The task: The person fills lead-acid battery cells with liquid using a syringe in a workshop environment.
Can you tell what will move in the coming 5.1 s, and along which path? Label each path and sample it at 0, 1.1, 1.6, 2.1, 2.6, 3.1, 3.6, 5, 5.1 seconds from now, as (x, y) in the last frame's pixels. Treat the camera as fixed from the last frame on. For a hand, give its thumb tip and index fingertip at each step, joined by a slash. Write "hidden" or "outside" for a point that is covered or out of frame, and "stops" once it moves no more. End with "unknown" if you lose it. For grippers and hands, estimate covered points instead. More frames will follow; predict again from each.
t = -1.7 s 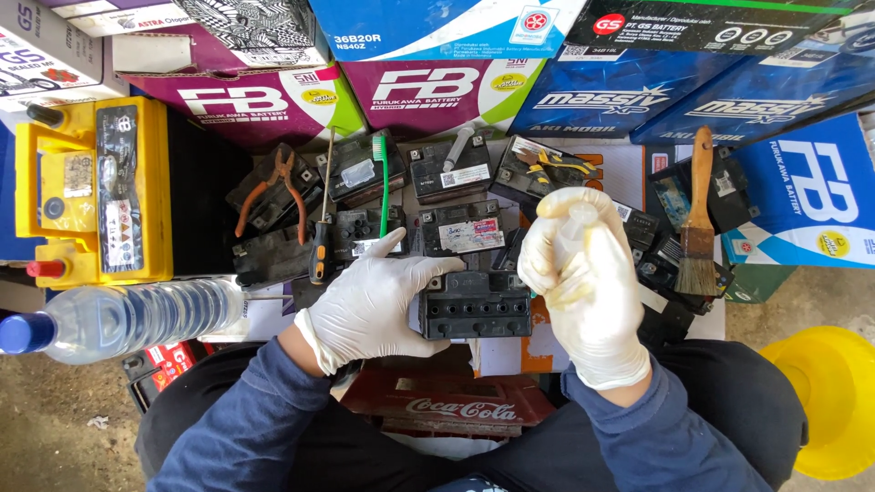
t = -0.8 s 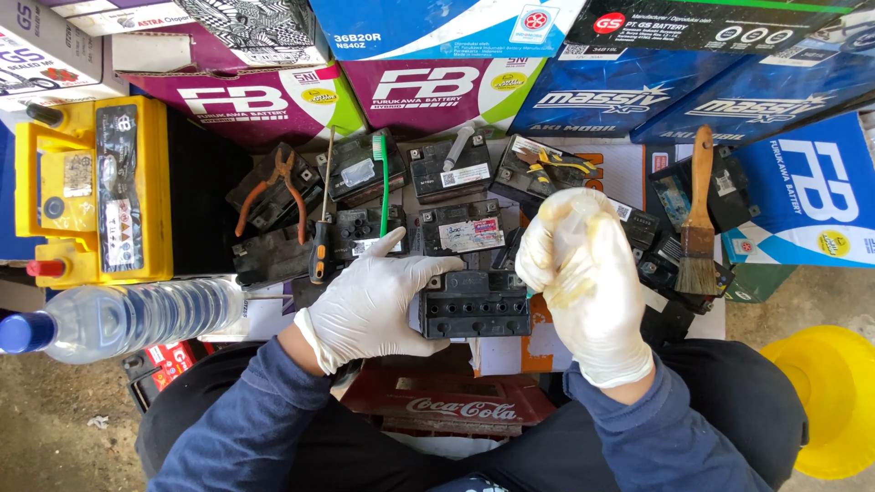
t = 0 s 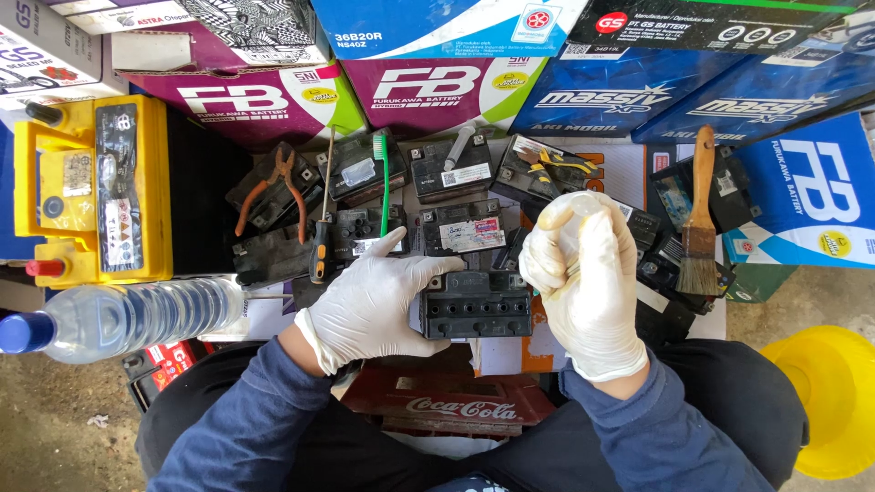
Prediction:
right hand: (592, 217)/(551, 226) (587, 218)/(552, 223) (594, 233)/(545, 247) (584, 230)/(549, 234) (589, 233)/(540, 242) (598, 220)/(544, 242) (612, 205)/(553, 244) (603, 207)/(522, 220) (600, 227)/(521, 206)

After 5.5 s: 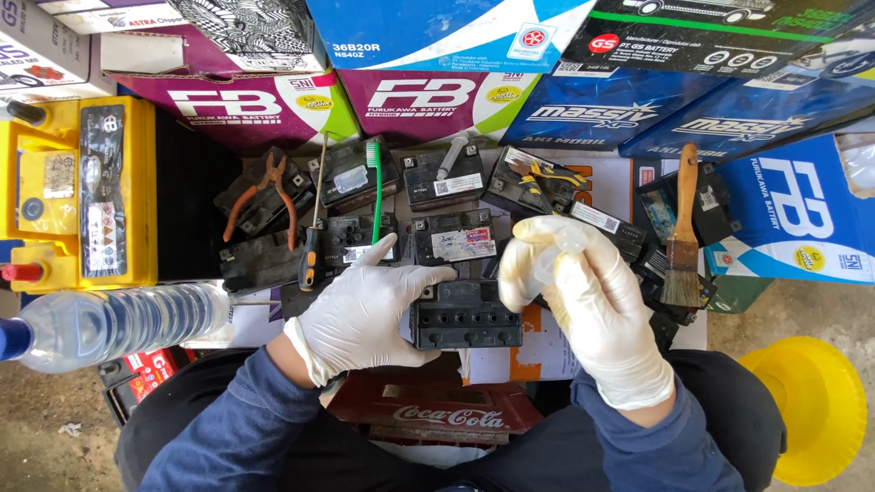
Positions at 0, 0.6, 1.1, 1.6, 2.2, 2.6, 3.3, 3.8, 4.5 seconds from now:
clear plastic syringe with green needle hub: (550, 264) (564, 268) (578, 264) (597, 271) (560, 280) (542, 290) (539, 293) (539, 292) (544, 286)
right hand: (565, 263)/(523, 227) (579, 257)/(528, 274) (610, 251)/(556, 291) (664, 224)/(597, 294) (664, 249)/(566, 307) (613, 256)/(548, 314) (598, 261)/(552, 302) (586, 266)/(559, 295) (611, 249)/(554, 282)

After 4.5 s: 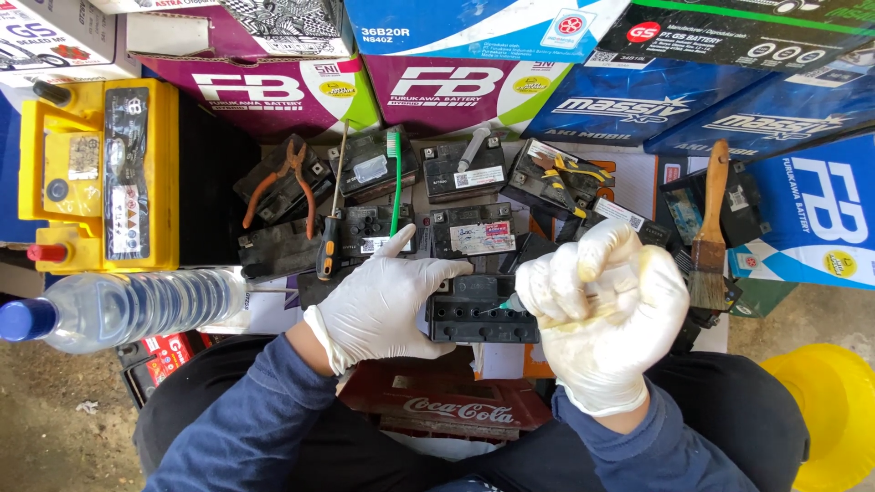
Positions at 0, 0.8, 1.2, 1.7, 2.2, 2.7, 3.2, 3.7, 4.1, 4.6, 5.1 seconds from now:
clear plastic syringe with green needle hub: (576, 284) (593, 269) (577, 271) (545, 266) (556, 258) (601, 269) (570, 277) (552, 296) (554, 297) (568, 288) (621, 284)
left hand: (454, 350)/(470, 267) (456, 351)/(472, 265) (454, 346)/(470, 266) (453, 351)/(468, 265) (453, 350)/(466, 265) (449, 346)/(465, 267) (450, 347)/(467, 267) (451, 345)/(469, 265) (450, 344)/(469, 265) (449, 355)/(473, 249) (442, 361)/(467, 237)
right hand: (650, 248)/(588, 281) (647, 252)/(608, 252) (623, 248)/(589, 246) (569, 246)/(534, 254) (601, 237)/(553, 243) (693, 233)/(621, 245) (653, 242)/(577, 277) (593, 275)/(555, 295) (593, 269)/(560, 283) (615, 267)/(580, 274) (695, 283)/(682, 269)

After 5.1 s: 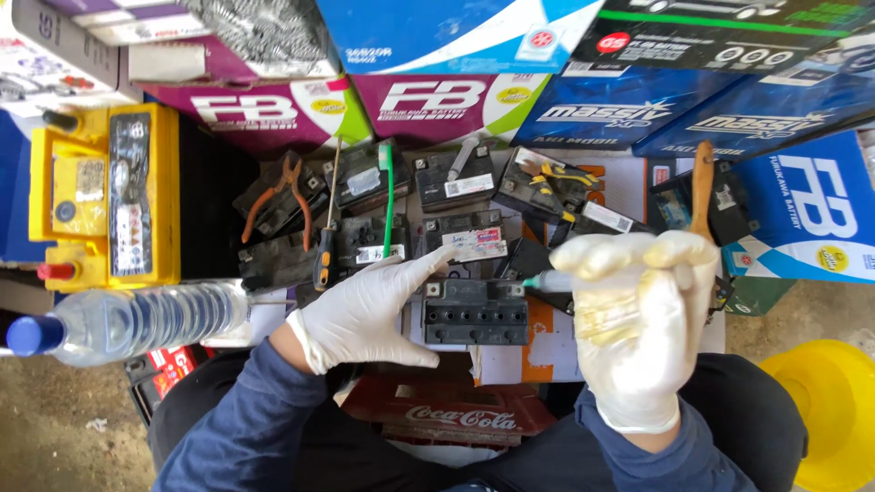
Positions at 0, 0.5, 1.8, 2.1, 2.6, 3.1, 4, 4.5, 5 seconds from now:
clear plastic syringe with green needle hub: (595, 280) (521, 271) outside (853, 436) (811, 417) (795, 407) (818, 412) stops
left hand: (435, 365)/(455, 242) (503, 317)/(499, 269) outside (818, 442)/(842, 438) (788, 425)/(803, 418) (767, 416)/(778, 412) (784, 426)/(793, 419) (785, 429)/(797, 421) (788, 432)/(802, 427)
right hand: (663, 276)/(649, 263) (531, 302)/(517, 269) (816, 452)/(869, 438) (814, 450)/(856, 432) (777, 427)/(790, 430) (767, 421)/(778, 417) (788, 420)/(806, 407) (774, 413)/(800, 400) (779, 412)/(802, 401)

